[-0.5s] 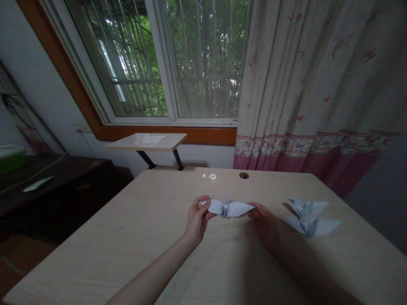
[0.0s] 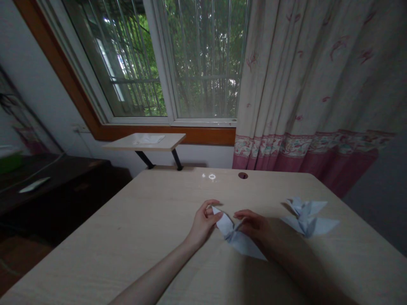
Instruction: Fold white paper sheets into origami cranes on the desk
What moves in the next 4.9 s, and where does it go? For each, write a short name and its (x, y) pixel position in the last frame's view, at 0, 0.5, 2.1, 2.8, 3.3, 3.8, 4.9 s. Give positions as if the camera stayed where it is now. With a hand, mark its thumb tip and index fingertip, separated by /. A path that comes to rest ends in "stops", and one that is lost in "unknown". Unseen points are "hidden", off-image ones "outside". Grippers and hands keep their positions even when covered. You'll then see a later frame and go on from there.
white paper crane: (233, 235) (235, 223) (235, 227) (234, 225) (235, 225) (233, 221) (236, 228)
left hand: (223, 214)/(219, 204) (220, 210)/(218, 206) (227, 228)/(225, 205) (228, 225)/(228, 227) (231, 224)/(228, 218) (227, 217)/(228, 221) (232, 228)/(236, 229)
right hand: (242, 227)/(237, 218) (245, 219)/(247, 228) (243, 222)/(244, 229) (243, 221)/(246, 229) (245, 221)/(245, 228) (245, 219)/(243, 227) (243, 216)/(240, 209)

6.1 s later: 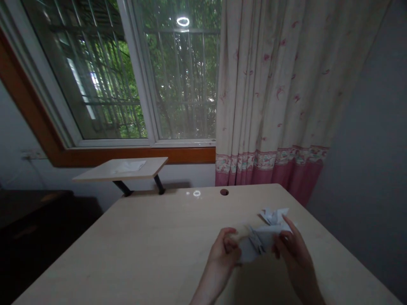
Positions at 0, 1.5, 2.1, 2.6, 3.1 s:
white paper crane: (258, 241) (280, 252) stops
left hand: (243, 253)/(236, 235) (258, 245)/(258, 241) (240, 234)/(239, 233) (196, 279)/(201, 258) (207, 294)/(210, 266)
right hand: (277, 237)/(282, 217) (300, 246)/(302, 240) (304, 242)/(306, 229) (250, 283)/(242, 260) (231, 292)/(228, 264)

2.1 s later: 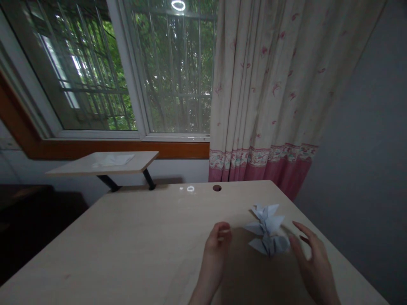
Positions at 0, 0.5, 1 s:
left hand: (230, 230)/(229, 229) (183, 276)/(189, 255) (195, 289)/(199, 262)
right hand: (292, 237)/(294, 225) (238, 278)/(231, 256) (219, 286)/(217, 259)

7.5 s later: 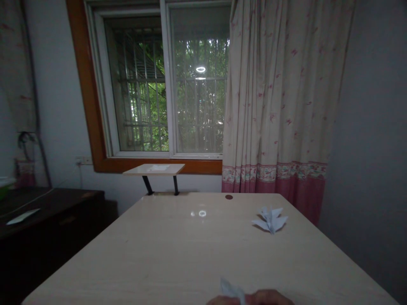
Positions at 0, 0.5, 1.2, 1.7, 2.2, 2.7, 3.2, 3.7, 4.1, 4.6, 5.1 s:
white paper crane: hidden hidden outside outside outside (227, 257) (209, 259) (173, 236) stops
white paper crane: (272, 225) (272, 225) (272, 225) (272, 225) (272, 225) (272, 225) (272, 225) (272, 225) (264, 230) outside outside

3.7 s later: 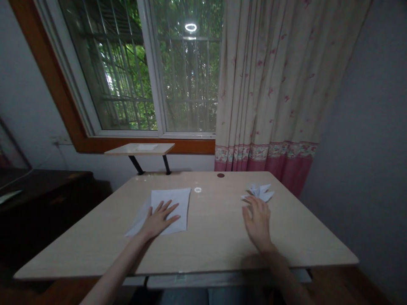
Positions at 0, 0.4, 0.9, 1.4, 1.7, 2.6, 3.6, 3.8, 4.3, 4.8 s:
white paper crane: (259, 196) (251, 204) outside outside (223, 291) (227, 280) outside (248, 300) (228, 286) (224, 272)
left hand: (178, 215)/(178, 204) (189, 225)/(196, 220) outside/(229, 289) (211, 280)/(208, 281) (218, 289)/(215, 275) (223, 296)/(225, 273) outside outside (215, 296)/(222, 295) (212, 283)/(219, 279)
right hand: (245, 207)/(245, 198) (254, 197)/(254, 205) (232, 275)/(234, 293) (225, 283)/(222, 283) (231, 273)/(231, 253) (234, 284)/(229, 282) (248, 267)/(241, 277) (252, 261)/(245, 259) (236, 272)/(245, 247) (222, 280)/(222, 289)

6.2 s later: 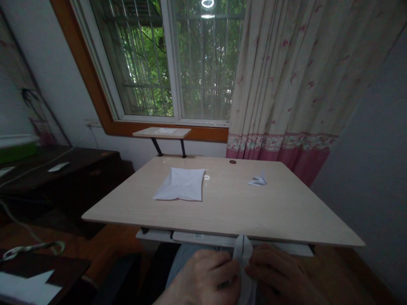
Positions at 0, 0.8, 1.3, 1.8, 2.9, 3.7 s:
white paper crane: (244, 267) (246, 267) (237, 250) (241, 244) (251, 250) (239, 250)
left hand: (232, 275)/(235, 282) (232, 257)/(238, 257) (228, 247)/(229, 235) (226, 244)/(229, 236) (232, 264)/(244, 260) (227, 236)/(230, 238)
right hand: (254, 278)/(248, 279) (264, 260)/(252, 261) (252, 249)/(247, 243) (252, 241)/(247, 228) (258, 236)/(250, 232) (252, 239)/(257, 221)

